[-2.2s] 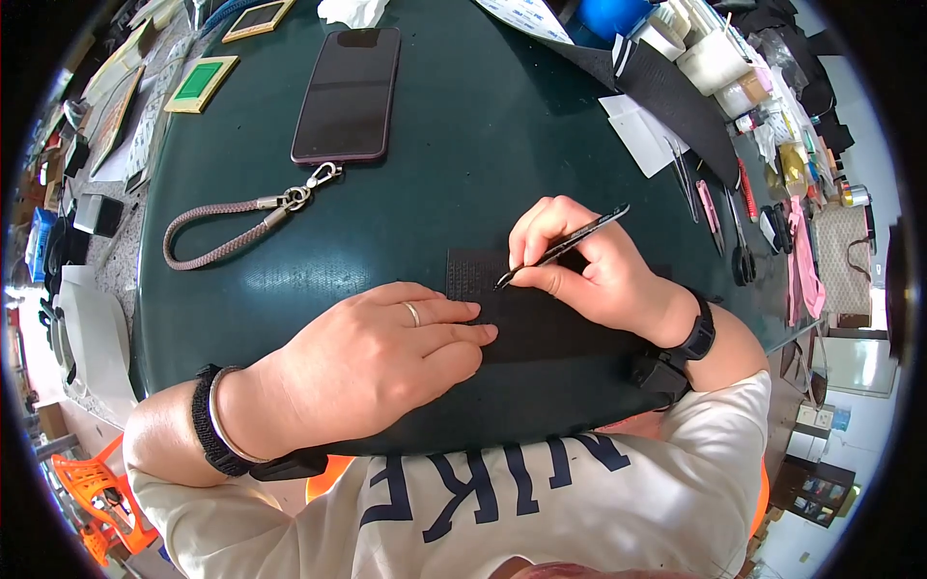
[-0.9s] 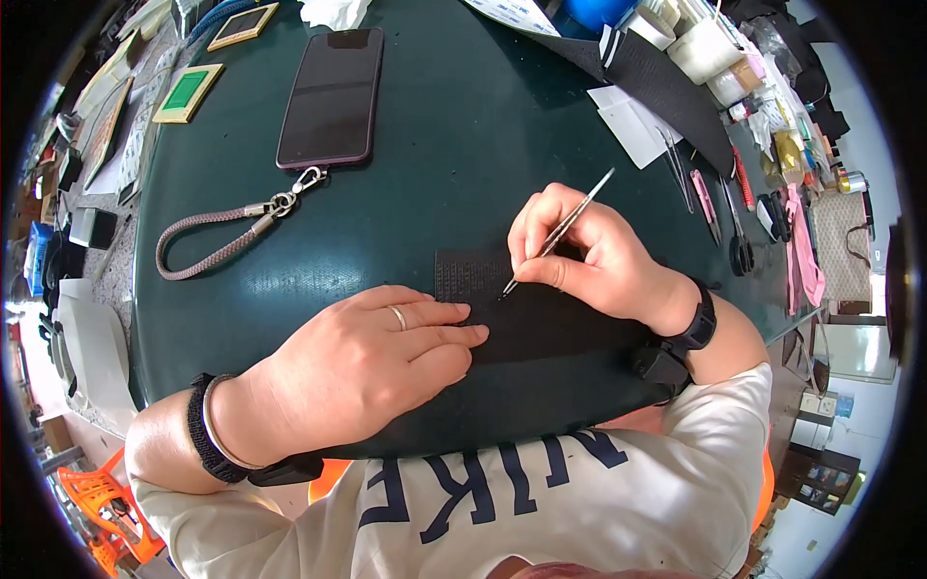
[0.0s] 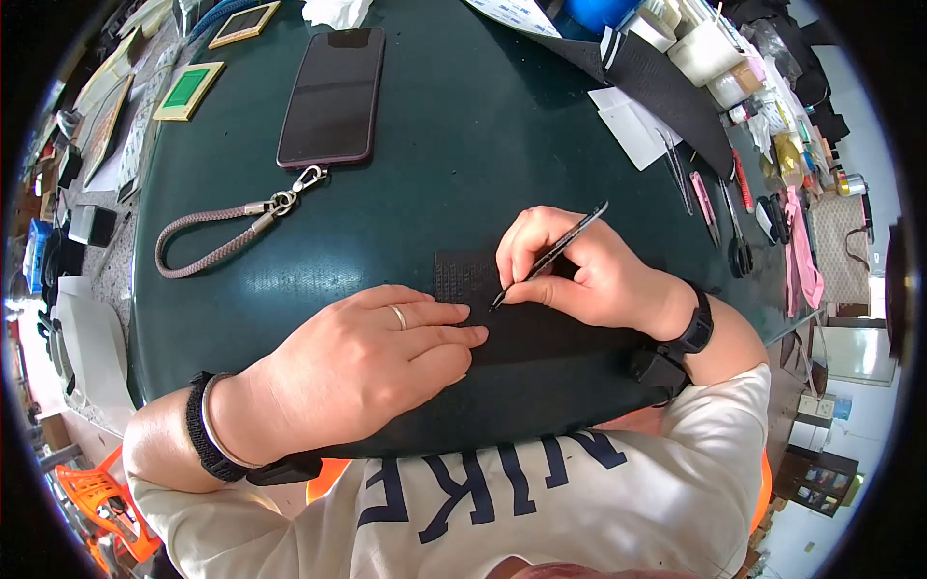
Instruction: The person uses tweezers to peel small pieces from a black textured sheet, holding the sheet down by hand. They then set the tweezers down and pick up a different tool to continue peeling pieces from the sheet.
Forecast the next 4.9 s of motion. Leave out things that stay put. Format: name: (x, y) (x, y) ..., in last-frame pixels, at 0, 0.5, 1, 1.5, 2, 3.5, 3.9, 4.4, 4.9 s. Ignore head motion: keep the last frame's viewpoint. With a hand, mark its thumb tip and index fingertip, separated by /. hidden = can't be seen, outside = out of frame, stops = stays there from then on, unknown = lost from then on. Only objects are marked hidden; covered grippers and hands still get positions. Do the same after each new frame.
metal tweezers: (551, 244) (547, 250) (553, 264) (548, 263) (551, 259) (583, 298) (568, 335) (593, 259) (586, 237)
left hand: (444, 378)/(455, 357) (444, 379)/(442, 366) (442, 377)/(438, 368) (444, 380)/(444, 366) (443, 378)/(450, 359) (484, 327)/(480, 304) (480, 316)/(478, 302) (476, 321)/(470, 315) (471, 353)/(464, 335)

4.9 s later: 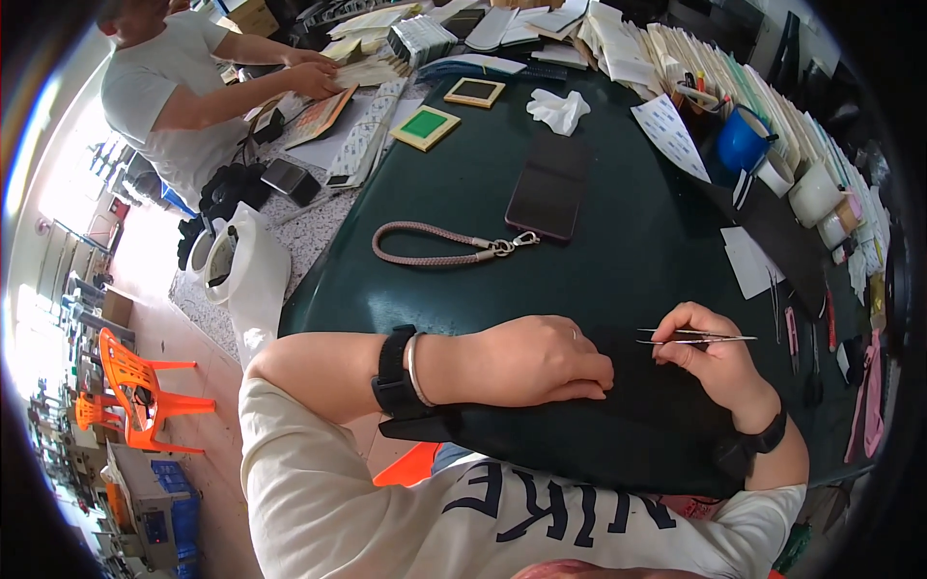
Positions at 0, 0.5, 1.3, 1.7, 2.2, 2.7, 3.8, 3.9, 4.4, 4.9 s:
metal tweezers: (697, 337) (668, 344) (661, 357) (671, 345) (669, 349) (670, 347) (676, 342) (676, 334) (682, 330) (677, 338)
left hand: (598, 399)/(596, 387) (574, 405)/(595, 388) (565, 413)/(580, 399) (569, 414)/(586, 398) (568, 412)/(586, 397) (568, 412)/(585, 397) (571, 415)/(588, 399) (570, 415)/(588, 399) (574, 414)/(591, 399) (575, 415)/(579, 401)
right hand: (656, 354)/(663, 337) (638, 372)/(647, 350) (629, 391)/(648, 375) (633, 374)/(653, 358) (633, 375)/(652, 360) (633, 371)/(652, 357) (636, 362)/(655, 350) stops

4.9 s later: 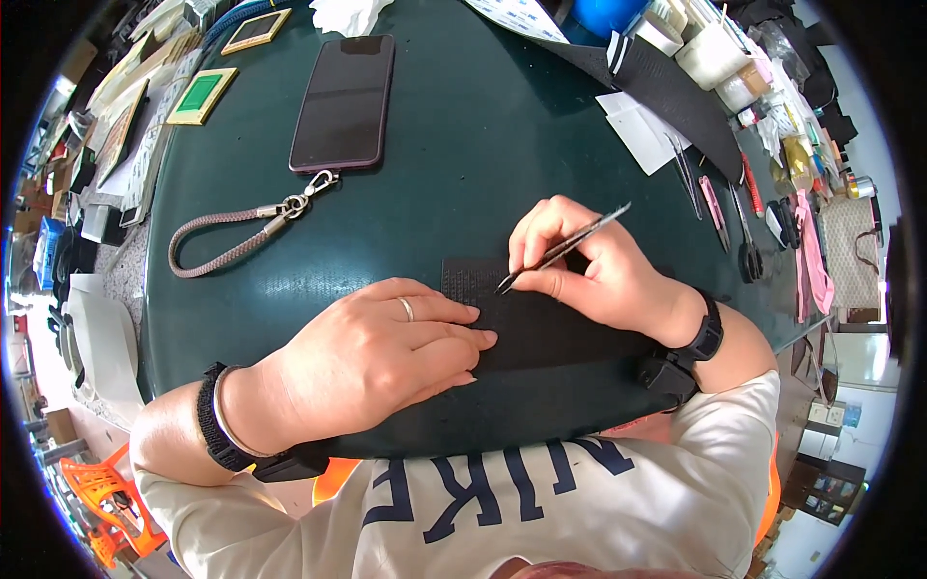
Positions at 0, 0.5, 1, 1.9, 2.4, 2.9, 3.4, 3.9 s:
metal tweezers: (565, 246) (561, 251) (565, 237) (565, 239) (561, 242) (548, 252) stops
right hand: (516, 289)/(538, 266) (511, 293)/(531, 269) (518, 285)/(540, 264) (516, 282)/(542, 259) (509, 294)/(530, 267) (496, 291)/(515, 266) (490, 291)/(512, 267) (498, 291)/(516, 267)

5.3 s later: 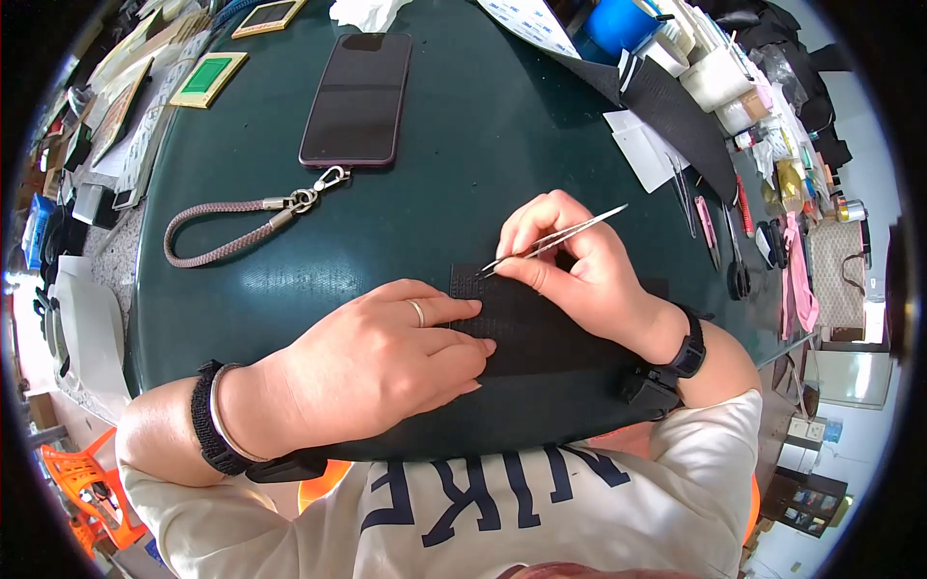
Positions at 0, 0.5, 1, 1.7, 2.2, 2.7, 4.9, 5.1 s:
metal tweezers: (553, 240) (558, 245) (556, 245) (565, 245) (560, 255) (552, 259) (569, 247) (566, 236)
right hand: (500, 269)/(524, 253) (503, 271)/(525, 255) (504, 274)/(525, 260) (512, 279)/(533, 259) (508, 288)/(531, 267) (502, 293)/(522, 274) (514, 275)/(533, 257) (517, 274)/(538, 253)

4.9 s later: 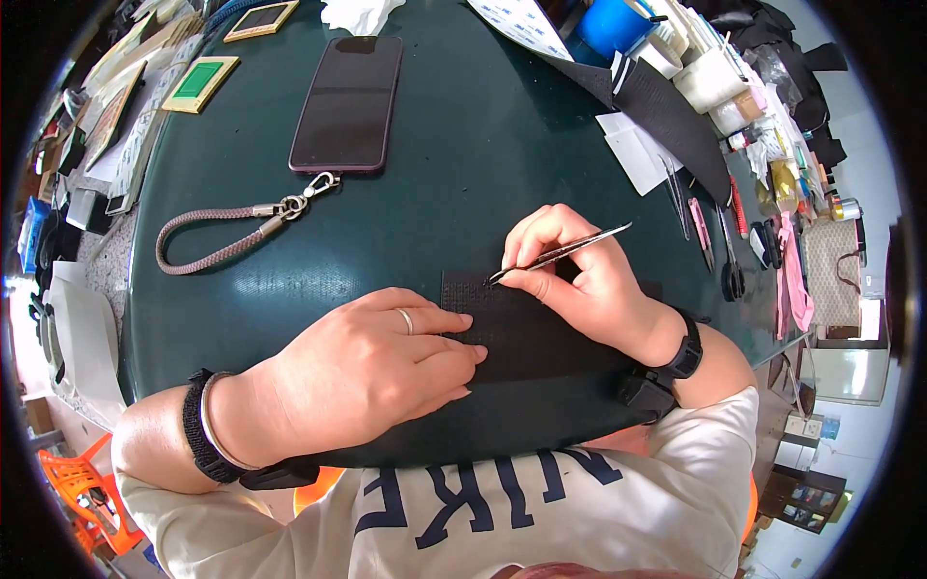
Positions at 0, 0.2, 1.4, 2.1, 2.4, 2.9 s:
metal tweezers: (561, 252) (557, 241) (565, 258) (563, 243) (589, 312) (576, 386)
right hand: (505, 280)/(525, 262) (508, 279)/(530, 259) (509, 287)/(531, 273) (510, 285)/(531, 264) (511, 330)/(541, 315) (528, 350)/(540, 343)

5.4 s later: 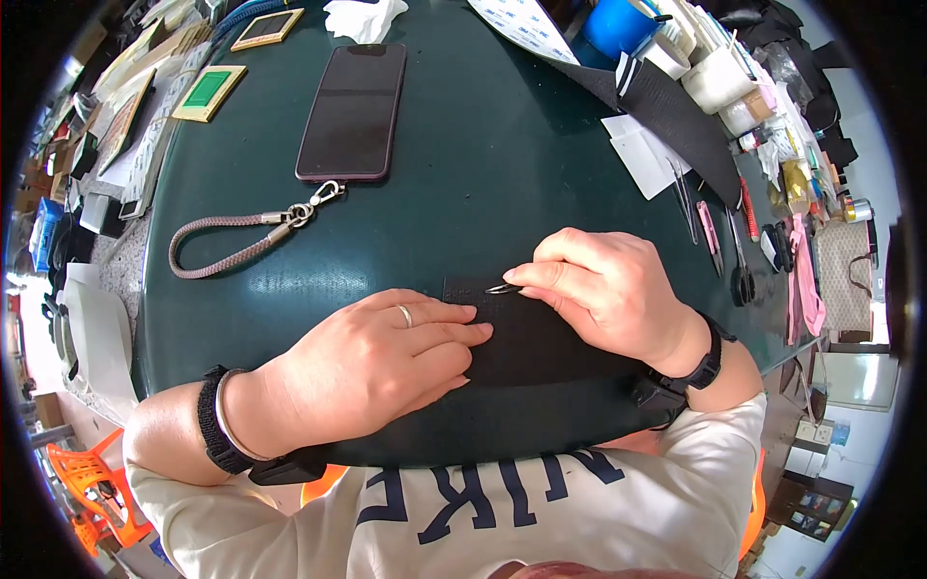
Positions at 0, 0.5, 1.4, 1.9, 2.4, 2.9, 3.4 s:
metal tweezers: (519, 287) (520, 287) (596, 422) (646, 528) (644, 534) (627, 358) (598, 254)
left hand: (452, 381)/(462, 356) (452, 381)/(465, 356) (464, 376)/(461, 358) (472, 362)/(475, 336) (477, 360)/(490, 323) (471, 357)/(470, 330) (479, 356)/(482, 326)
right hand: (530, 291)/(519, 277) (531, 290)/(521, 278) (746, 335)/(715, 365) (710, 578)/outside outside (598, 290)/(583, 297) (580, 295)/(588, 273)

